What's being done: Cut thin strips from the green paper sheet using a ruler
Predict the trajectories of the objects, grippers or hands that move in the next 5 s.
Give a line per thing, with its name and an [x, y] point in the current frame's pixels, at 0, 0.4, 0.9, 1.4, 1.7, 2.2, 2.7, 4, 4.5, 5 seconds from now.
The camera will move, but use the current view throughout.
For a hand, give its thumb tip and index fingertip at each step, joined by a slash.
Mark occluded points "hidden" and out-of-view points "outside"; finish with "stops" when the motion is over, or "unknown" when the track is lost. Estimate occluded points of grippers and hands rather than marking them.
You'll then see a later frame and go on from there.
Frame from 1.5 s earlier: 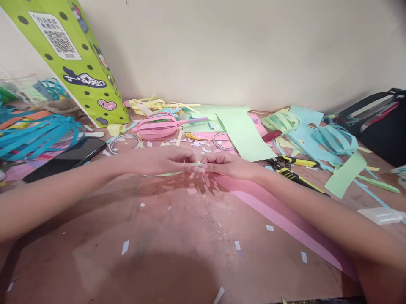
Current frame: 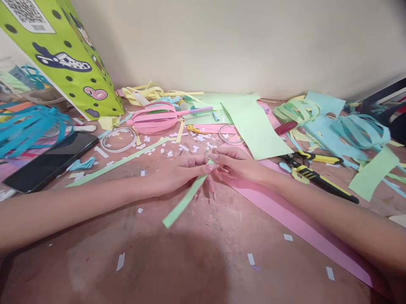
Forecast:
folded light green paper strip: [188, 196] [199, 191] [195, 182] [195, 179] [201, 186] [207, 181] [214, 180] [225, 195] [221, 197] [216, 200]
left hand: [223, 167]/[216, 176] [221, 167]/[209, 174] [218, 163]/[213, 168] [215, 160]/[208, 169] [219, 163]/[213, 172] [219, 166]/[211, 175] [213, 154]/[206, 170] [187, 150]/[184, 145] unknown
right hand: [208, 154]/[221, 169] [213, 149]/[228, 160] [214, 147]/[227, 158] unknown

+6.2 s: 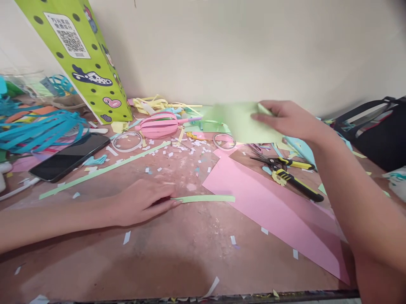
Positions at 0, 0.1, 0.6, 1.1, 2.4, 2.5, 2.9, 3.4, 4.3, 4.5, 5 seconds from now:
folded light green paper strip: [204, 198] [204, 199] [201, 191] [205, 160] [206, 151] [207, 151] [202, 163] [203, 162] [197, 149] [198, 152] [199, 156]
light green paper sheet: [246, 122] [242, 106] [259, 113] [254, 113] stops
small metal thread snips: hidden [253, 145] [253, 145] [244, 138] [243, 117] [226, 121] [210, 135] [211, 137] [211, 131] [212, 131] [208, 141]
left hand: [178, 201]/[166, 206] [177, 200]/[166, 207] [176, 197]/[163, 203] [195, 167]/[185, 163] [202, 152]/[198, 149] [204, 152]/[196, 154] [201, 150]/[194, 159] [206, 160]/[205, 151] [194, 136]/[200, 130] [197, 141]/[202, 132] [199, 148]/[206, 145]
right hand: [253, 116]/[250, 121] [263, 103]/[258, 103] [259, 113]/[273, 95] [244, 146]/[244, 140] [256, 125]/[251, 123] [239, 131]/[233, 131] [214, 158]/[218, 152] [206, 159]/[208, 153] [212, 123]/[221, 151] [213, 123]/[223, 152] [204, 137]/[222, 162]

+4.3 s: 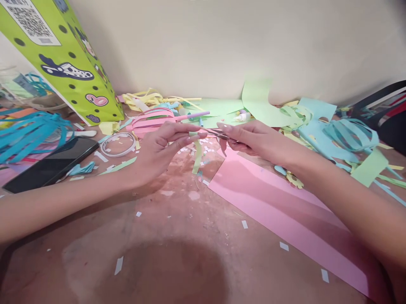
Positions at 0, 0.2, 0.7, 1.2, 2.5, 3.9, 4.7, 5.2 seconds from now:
folded light green paper strip: [198, 152] [200, 155] [201, 160] [205, 159] [203, 152] hidden [191, 178] [191, 178]
long light green paper strip: [121, 166] [121, 166] [121, 166] [121, 166] [121, 166] [121, 166] [121, 166] [72, 198]
small metal thread snips: [221, 134] [223, 134] [218, 149] [214, 157] [209, 162] [230, 140] [229, 142] [205, 145]
left hand: [194, 136]/[200, 128] [198, 143]/[204, 131] [201, 150]/[209, 145] [204, 159]/[213, 157] [204, 161]/[204, 167] unknown
right hand: [216, 119]/[228, 153] [218, 119]/[231, 154] [207, 138]/[229, 166] [204, 149]/[231, 173] [203, 157]/[227, 172] [234, 120]/[231, 152] [232, 121]/[228, 152] [210, 145]/[206, 143]

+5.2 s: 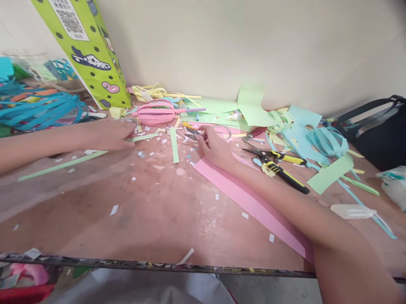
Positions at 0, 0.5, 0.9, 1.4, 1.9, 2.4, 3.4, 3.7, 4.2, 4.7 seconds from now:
long light green paper strip: [86, 158] [170, 173] [188, 174] [189, 138] [185, 134] [186, 143] [186, 146] [191, 138] [189, 136] [185, 138]
left hand: [138, 142]/[129, 139] [204, 149]/[190, 148] [187, 165]/[205, 149] [191, 150]/[186, 161] [180, 138]/[182, 149] [192, 145]/[189, 146] [190, 173]/[194, 152] [186, 185]/[189, 183] [189, 144]/[185, 148] [188, 143]/[186, 144]
right hand: [199, 133]/[197, 133] [197, 130]/[196, 138] [204, 126]/[209, 137] [191, 140]/[190, 144] [197, 132]/[197, 137] [196, 131]/[195, 141] [203, 125]/[207, 136] [203, 124]/[206, 138] [191, 135]/[192, 148] [196, 132]/[198, 158]

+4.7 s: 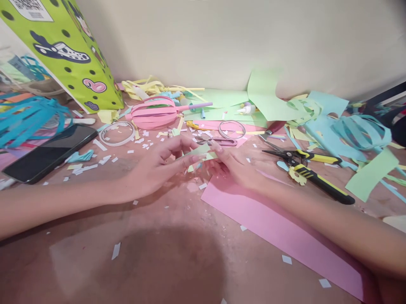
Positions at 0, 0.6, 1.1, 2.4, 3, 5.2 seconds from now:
long light green paper strip: [200, 153] [200, 157] [204, 160] [204, 165] [204, 170] [204, 175]
left hand: [203, 155]/[198, 155] [202, 159]/[195, 169] [200, 161]/[194, 176] [194, 167]/[189, 183] [195, 171]/[191, 182] unknown
right hand: [213, 141]/[214, 171] [204, 154]/[208, 170] [204, 164]/[209, 175] [203, 167]/[210, 181] [202, 171]/[216, 185] [202, 181]/[212, 186]

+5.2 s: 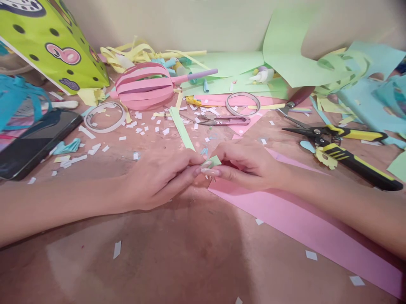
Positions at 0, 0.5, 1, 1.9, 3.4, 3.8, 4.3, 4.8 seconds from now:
long light green paper strip: [211, 164] [212, 166] [213, 155] [194, 167] [212, 139] [215, 134] [221, 127] [220, 126]
right hand: [208, 172]/[221, 176] [209, 174]/[220, 177] [216, 144]/[231, 164] [215, 134]/[228, 154] [239, 104]/[251, 123] [246, 98]/[255, 115] [249, 94]/[259, 113] [253, 94]/[260, 112]

